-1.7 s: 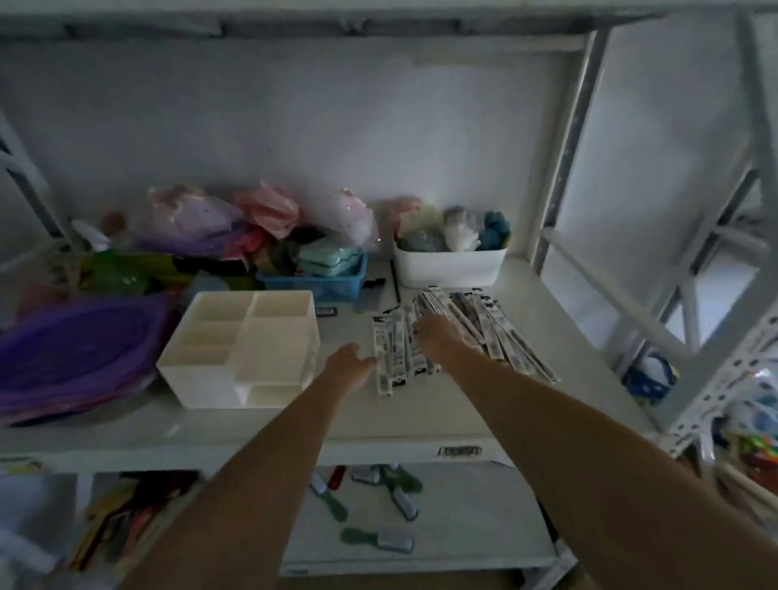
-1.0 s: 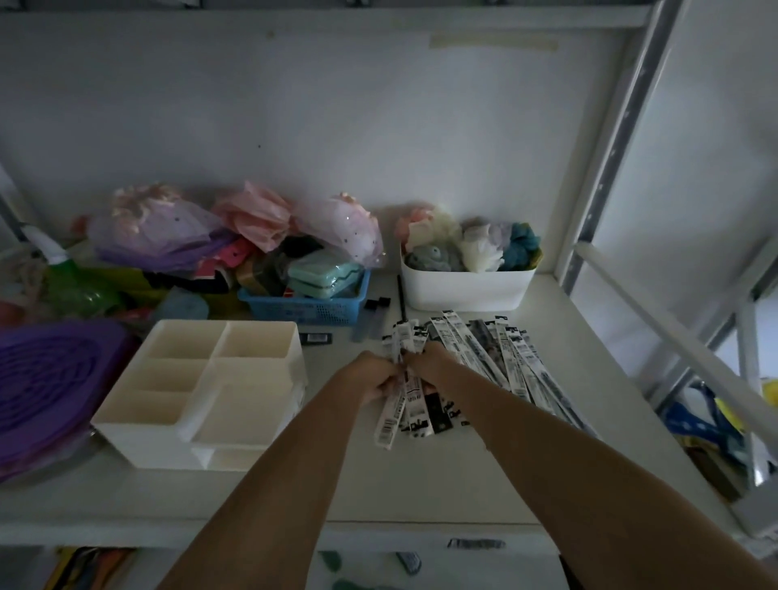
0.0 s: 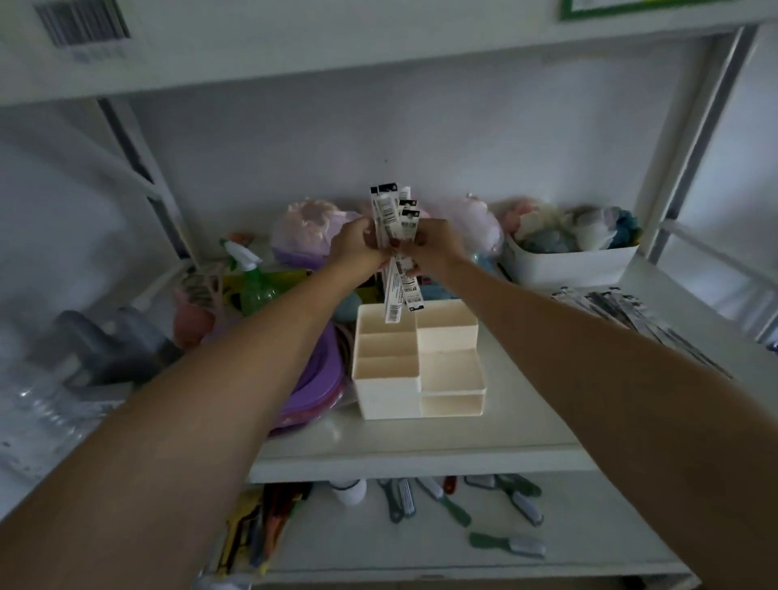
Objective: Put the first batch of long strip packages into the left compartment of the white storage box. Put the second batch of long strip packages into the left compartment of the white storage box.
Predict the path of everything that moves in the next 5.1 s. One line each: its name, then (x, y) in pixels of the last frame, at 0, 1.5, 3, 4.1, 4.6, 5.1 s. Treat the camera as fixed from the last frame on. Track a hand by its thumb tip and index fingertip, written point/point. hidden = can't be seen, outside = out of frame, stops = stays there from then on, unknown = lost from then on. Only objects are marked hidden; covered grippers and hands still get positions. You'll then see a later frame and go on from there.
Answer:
first bundle of black-and-white strip packages: (396, 249) (366, 313) (366, 313) hidden hidden hidden
second bundle of black-and-white strip packages: hidden (596, 324) (483, 237) (383, 313) (383, 320) (383, 320)
left hand: (393, 254)/(389, 240) (588, 300)/(571, 300) (523, 286)/(490, 261) (404, 322)/(368, 273) (525, 316)/(516, 293) (660, 331)/(615, 320)
right hand: (391, 245)/(394, 235) (617, 290)/(601, 294) (511, 280)/(504, 272) (426, 318)/(406, 310) (556, 308)/(541, 299) (668, 322)/(675, 325)

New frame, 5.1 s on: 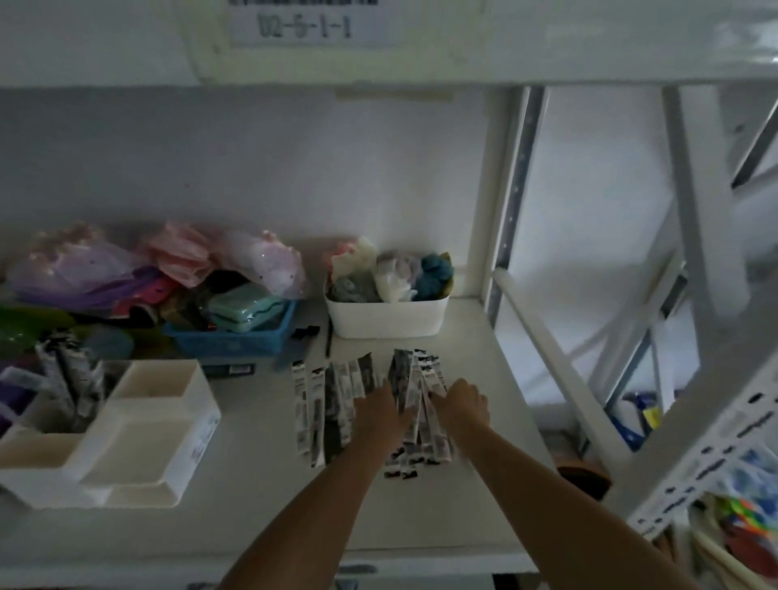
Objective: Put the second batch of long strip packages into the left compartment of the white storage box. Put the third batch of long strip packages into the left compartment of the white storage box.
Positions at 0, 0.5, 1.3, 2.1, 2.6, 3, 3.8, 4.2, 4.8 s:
third bundle of black-and-white strip packages: (417, 408) (435, 416) (414, 375) (55, 273) (53, 295) (62, 304) (96, 328) (68, 329) (22, 326)
left hand: (418, 404)/(391, 385) (434, 409)/(432, 407) (412, 384)/(401, 370) (56, 297)/(69, 275) (50, 313)/(70, 295) (57, 335)/(79, 315) (72, 319)/(88, 309) (62, 328)/(37, 338) outside
right hand: (436, 392)/(454, 393) (434, 398)/(443, 415) (420, 370)/(419, 367) (70, 295)/(66, 294) (67, 305)/(89, 303) (77, 317)/(95, 309) (112, 353)/(131, 349) (62, 346)/(97, 283) (103, 361)/(81, 304)

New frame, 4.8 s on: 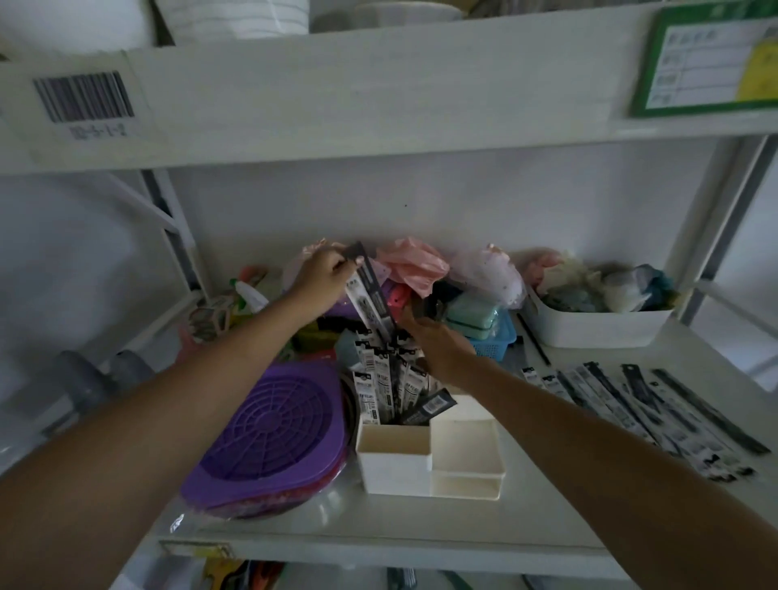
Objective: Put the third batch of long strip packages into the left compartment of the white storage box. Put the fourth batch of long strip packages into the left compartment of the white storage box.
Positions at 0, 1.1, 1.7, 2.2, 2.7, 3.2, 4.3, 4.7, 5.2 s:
third bundle of black-and-white strip packages: (383, 326) (403, 362) (420, 365) hidden hidden hidden hidden hidden hidden
fourth bundle of black-and-white strip packages: (693, 422) (693, 422) (693, 422) (682, 420) (681, 415) (722, 409) (387, 361) (387, 377) (401, 387)
left hand: (358, 259)/(348, 284) (396, 373)/(404, 354) (611, 367)/(604, 367) (717, 437)/(657, 400) (708, 415)/(708, 412) (746, 440)/(751, 437) (390, 383)/(380, 383) (386, 412)/(372, 407) (407, 398)/(367, 369)
right hand: (423, 359)/(397, 309) (391, 390)/(404, 363) (656, 395)/(644, 390) (736, 407)/(738, 416) (710, 430)/(725, 441) (756, 434)/(741, 420) (393, 375)/(396, 380) (377, 329)/(396, 284) (449, 362)/(434, 308)

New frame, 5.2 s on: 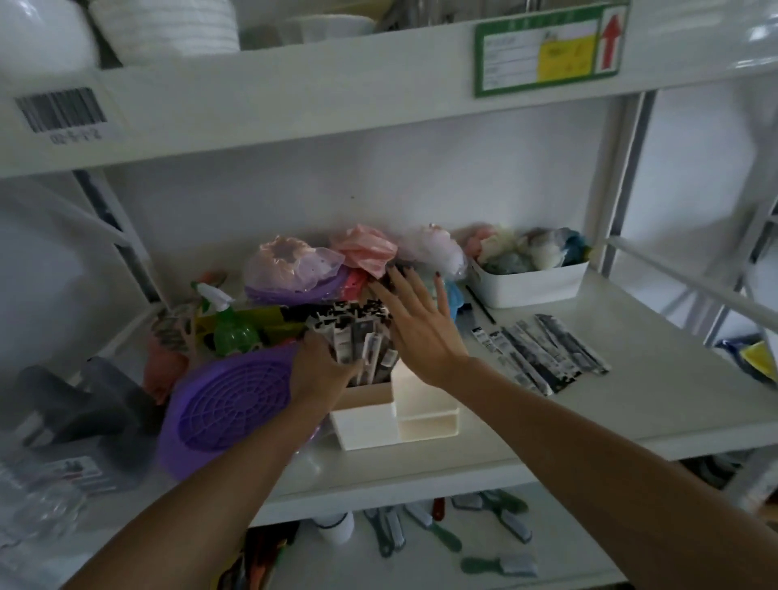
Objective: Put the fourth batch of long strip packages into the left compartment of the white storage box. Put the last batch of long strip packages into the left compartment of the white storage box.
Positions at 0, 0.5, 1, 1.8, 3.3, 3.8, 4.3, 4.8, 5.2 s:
fifth bundle of black-and-white strip packages: (541, 353) (539, 350) (566, 353) (516, 321) (351, 366) (366, 368) hidden hidden hidden
single long strip package: hidden hidden hidden (591, 349) (591, 349) (591, 349) (591, 353) (598, 358) (381, 308)
left hand: (364, 357)/(326, 339) (534, 369)/(502, 358) (574, 346)/(559, 351) (536, 322)/(520, 332) (367, 401)/(335, 353) (561, 385)/(552, 356) (605, 359)/(597, 337) (588, 372)/(588, 375) (390, 310)/(382, 301)
right hand: (392, 317)/(374, 273) (582, 346)/(564, 343) (575, 347)/(578, 357) (532, 326)/(521, 327) (383, 366)/(389, 338) (606, 413)/(587, 403) (647, 357)/(636, 352) (585, 344)/(576, 344) (474, 338)/(459, 343)

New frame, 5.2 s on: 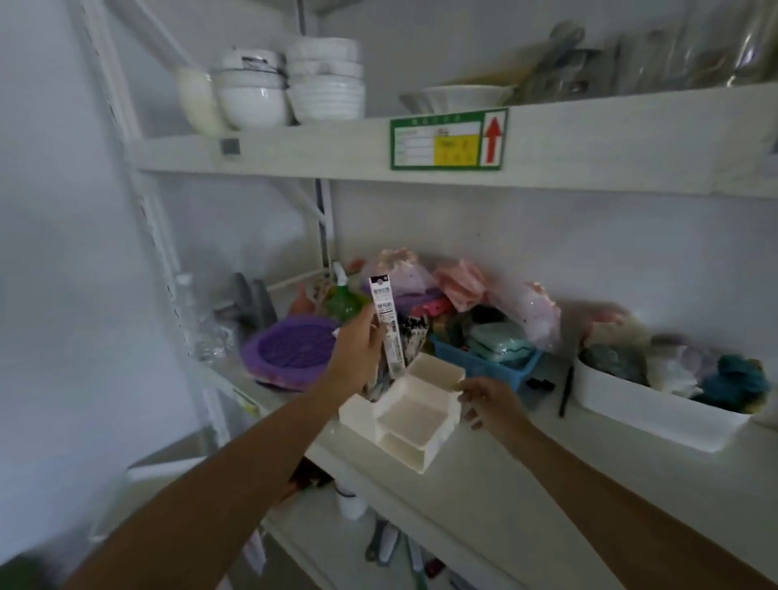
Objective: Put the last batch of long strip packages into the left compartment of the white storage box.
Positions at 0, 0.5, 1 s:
single long strip package: (388, 324) (380, 358) hidden
left hand: (382, 325)/(385, 317) (370, 361)/(371, 361) (373, 357)/(374, 334)
right hand: (476, 399)/(455, 393) (488, 444)/(466, 435) (523, 498)/(505, 485)

